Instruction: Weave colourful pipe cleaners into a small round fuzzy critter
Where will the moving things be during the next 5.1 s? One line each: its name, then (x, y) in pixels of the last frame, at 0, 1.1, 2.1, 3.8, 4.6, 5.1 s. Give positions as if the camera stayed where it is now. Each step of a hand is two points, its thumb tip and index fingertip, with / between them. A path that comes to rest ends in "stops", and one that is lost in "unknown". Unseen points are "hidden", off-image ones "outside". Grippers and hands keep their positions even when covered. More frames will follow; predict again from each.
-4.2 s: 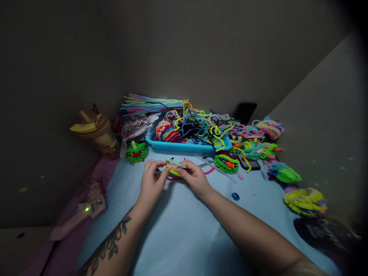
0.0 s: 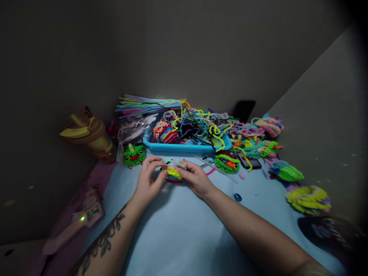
round woven pipe cleaner critter body: (174, 173) (173, 173) (173, 166) (158, 173) stops
left hand: (166, 171)/(166, 166) (171, 171)/(171, 173) (168, 169)/(170, 169) (152, 161)/(158, 159) stops
right hand: (179, 171)/(177, 169) (178, 175)/(175, 168) (184, 167)/(180, 167) (190, 106)/(186, 108) (178, 114)/(178, 116) (175, 115)/(176, 117)

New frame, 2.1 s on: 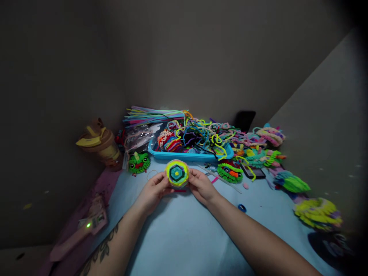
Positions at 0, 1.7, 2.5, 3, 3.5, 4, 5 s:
round woven pipe cleaner critter body: (177, 174) (162, 180) stops
light blue pipe cleaner: hidden hidden hidden hidden hidden (226, 68) (177, 190)
left hand: (172, 177)/(174, 177) (157, 168)/(162, 167) (158, 169)/(164, 169) (156, 169)/(162, 168) (156, 169)/(161, 168) (156, 169)/(160, 167) (172, 186)/(158, 162)
right hand: (187, 175)/(183, 175) (193, 117)/(189, 119) (182, 124)/(182, 125) (179, 125)/(180, 126) (170, 122)/(166, 124) (246, 40)/(242, 42) (180, 178)/(177, 183)

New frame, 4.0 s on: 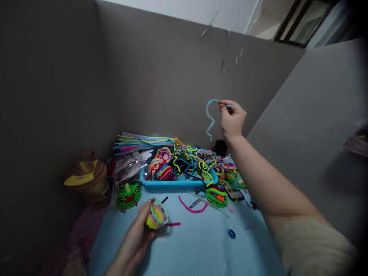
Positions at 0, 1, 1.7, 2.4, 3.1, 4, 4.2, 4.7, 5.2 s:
round woven pipe cleaner critter body: (156, 215) (158, 218) (164, 212) stops
light blue pipe cleaner: (209, 116) (176, 226) (180, 239) (171, 236) (176, 246) (180, 247) (179, 244) stops
left hand: (152, 203)/(155, 199) (169, 222)/(155, 195) (163, 216)/(153, 202) (161, 211)/(161, 215) (163, 217)/(164, 215) stops
right hand: (221, 103)/(219, 102) (178, 212)/(176, 219) (178, 213)/(174, 218) (179, 208)/(178, 214) (179, 213)/(180, 219) stops

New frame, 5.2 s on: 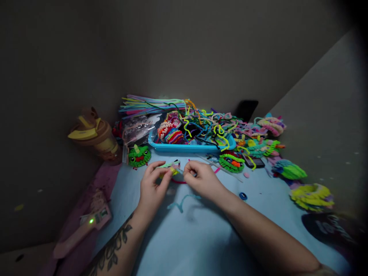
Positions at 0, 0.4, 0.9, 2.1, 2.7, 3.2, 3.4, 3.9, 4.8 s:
round woven pipe cleaner critter body: (172, 169) (172, 168) (172, 171) (172, 174) (174, 175) (177, 176) (177, 177) (179, 174) (177, 171)
light blue pipe cleaner: (186, 196) (191, 196) (184, 198) (182, 202) (172, 202) (175, 212) (175, 215) (163, 202) (149, 195)
left hand: (169, 172)/(170, 172) (169, 172)/(171, 172) (174, 177)/(175, 176) (172, 176)/(174, 175) (169, 171)/(171, 174) (173, 175)/(174, 177) (173, 176)/(175, 177) (175, 179)/(177, 172) (162, 169)/(163, 171)
right hand: (187, 174)/(187, 178) (187, 175)/(187, 179) (186, 173)/(186, 178) (180, 174)/(179, 178) (179, 171)/(175, 169) (175, 174)/(177, 176) (175, 174)/(177, 178) (179, 169)/(181, 176) (181, 166)/(181, 171)

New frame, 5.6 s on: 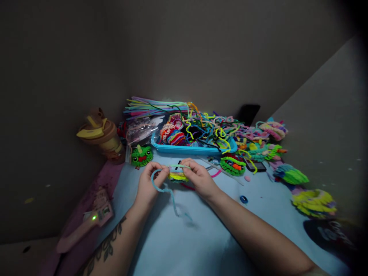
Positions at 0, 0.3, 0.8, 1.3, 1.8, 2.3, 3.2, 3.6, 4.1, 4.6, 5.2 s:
round woven pipe cleaner critter body: (178, 173) (178, 174) (177, 174) (177, 171) (183, 164) (184, 162) (176, 168) (175, 168) (173, 169) stops
light blue pipe cleaner: (164, 190) (165, 191) (170, 193) (159, 190) (157, 162) (168, 170) (174, 187) (175, 188) (176, 190) (175, 189) (177, 187)
left hand: (169, 169)/(161, 171) (170, 169)/(161, 172) (172, 174)/(164, 175) (168, 170)/(165, 170) (140, 157)/(138, 160) (161, 168)/(163, 169) (170, 176)/(172, 177) (171, 178)/(175, 179) (173, 180)/(178, 176) (170, 174)/(171, 175) (172, 177)/(173, 175)
right hand: (183, 169)/(181, 173) (184, 169)/(181, 173) (176, 175)/(176, 171) (180, 173)/(179, 174) (186, 165)/(186, 165) (188, 165)/(187, 166) (179, 176)/(176, 176) (178, 177)/(176, 175) (178, 177)/(178, 177) (182, 174)/(179, 175) (180, 173)/(177, 173)

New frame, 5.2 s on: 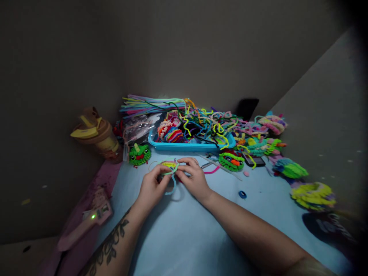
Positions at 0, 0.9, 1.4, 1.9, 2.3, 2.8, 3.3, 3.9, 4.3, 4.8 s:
round woven pipe cleaner critter body: (170, 167) (169, 165) (175, 171) (176, 171) (172, 175) (175, 169) (181, 162) (173, 166) stops
light blue pipe cleaner: (175, 184) (176, 162) (182, 170) (154, 174) (160, 167) (162, 165) (185, 183) (184, 184) (160, 185) (150, 194)
left hand: (169, 174)/(171, 173) (166, 169)/(166, 173) (177, 178)/(178, 172) (171, 173)/(170, 173) (165, 169)/(168, 168) (173, 184)/(180, 182) (189, 212)/(190, 208) (169, 173)/(164, 168) (168, 172)/(161, 168) (167, 170)/(159, 167)
right hand: (177, 170)/(174, 171) (199, 154)/(197, 155) (189, 167)/(187, 170) (171, 209)/(162, 202) (175, 175)/(173, 172) (178, 174)/(171, 168) (185, 165)/(180, 159) (178, 176)/(172, 172) (175, 177)/(172, 174) (175, 179)/(171, 177)

